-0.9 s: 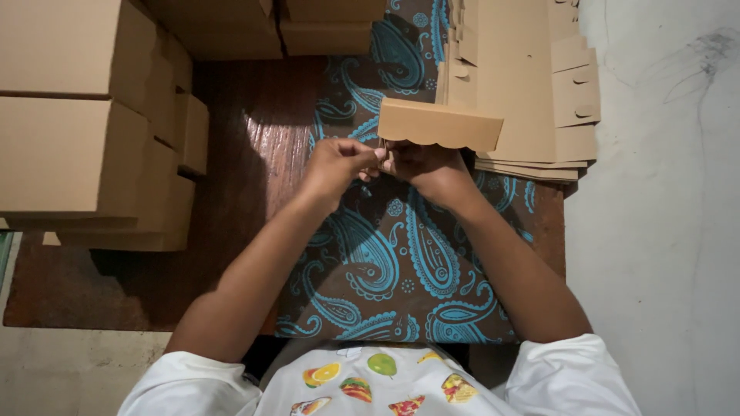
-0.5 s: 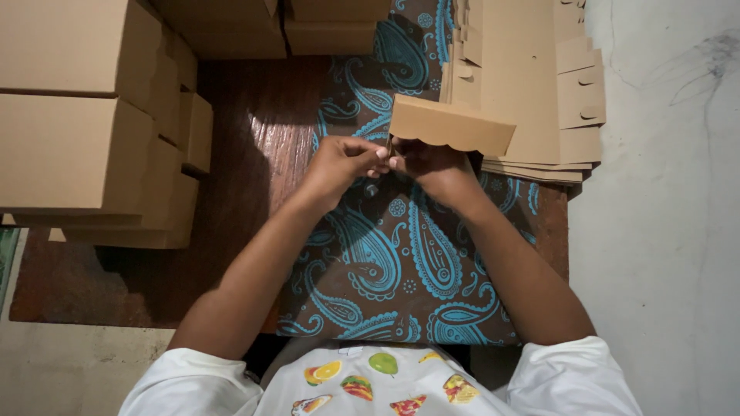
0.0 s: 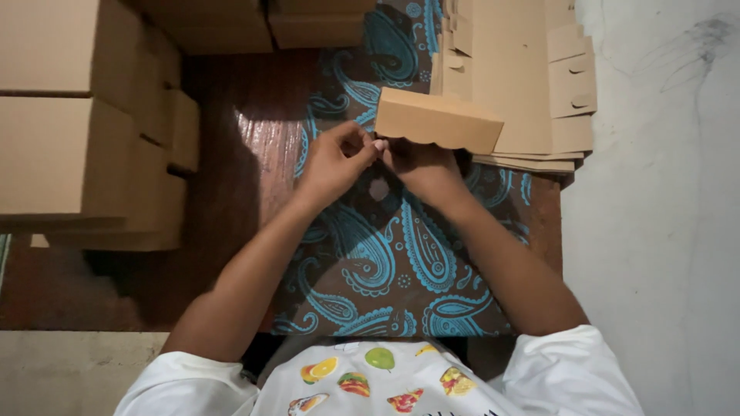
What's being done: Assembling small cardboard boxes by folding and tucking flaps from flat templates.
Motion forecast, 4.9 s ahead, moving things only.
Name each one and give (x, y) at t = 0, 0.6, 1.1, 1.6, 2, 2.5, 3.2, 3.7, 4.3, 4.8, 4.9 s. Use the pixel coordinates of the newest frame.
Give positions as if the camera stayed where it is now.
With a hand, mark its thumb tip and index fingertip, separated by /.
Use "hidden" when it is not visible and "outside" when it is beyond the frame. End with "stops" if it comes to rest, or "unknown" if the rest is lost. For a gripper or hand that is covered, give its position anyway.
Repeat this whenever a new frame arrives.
small brown cardboard box with scalloped lid: (438, 124) (394, 135) (392, 103) (383, 102) (381, 103) (377, 100) stops
left hand: (377, 147)/(371, 149) (353, 159)/(346, 155) (340, 131)/(323, 142) (310, 111)/(323, 73) (306, 106)/(319, 71) (348, 130)/(326, 65) (346, 132)/(322, 69) (338, 136)/(337, 81) (336, 136)/(336, 82) (335, 135)/(317, 85) (342, 139)/(322, 104)
right hand: (372, 143)/(387, 142) (378, 233)/(374, 195) (436, 108)/(467, 34) (456, 98)/(443, 51) (464, 103)/(441, 56) (443, 102)/(431, 71) (439, 115)/(418, 85) (443, 130)/(423, 110) (420, 145)/(422, 116) (404, 129)/(408, 108) (404, 128)/(395, 101)

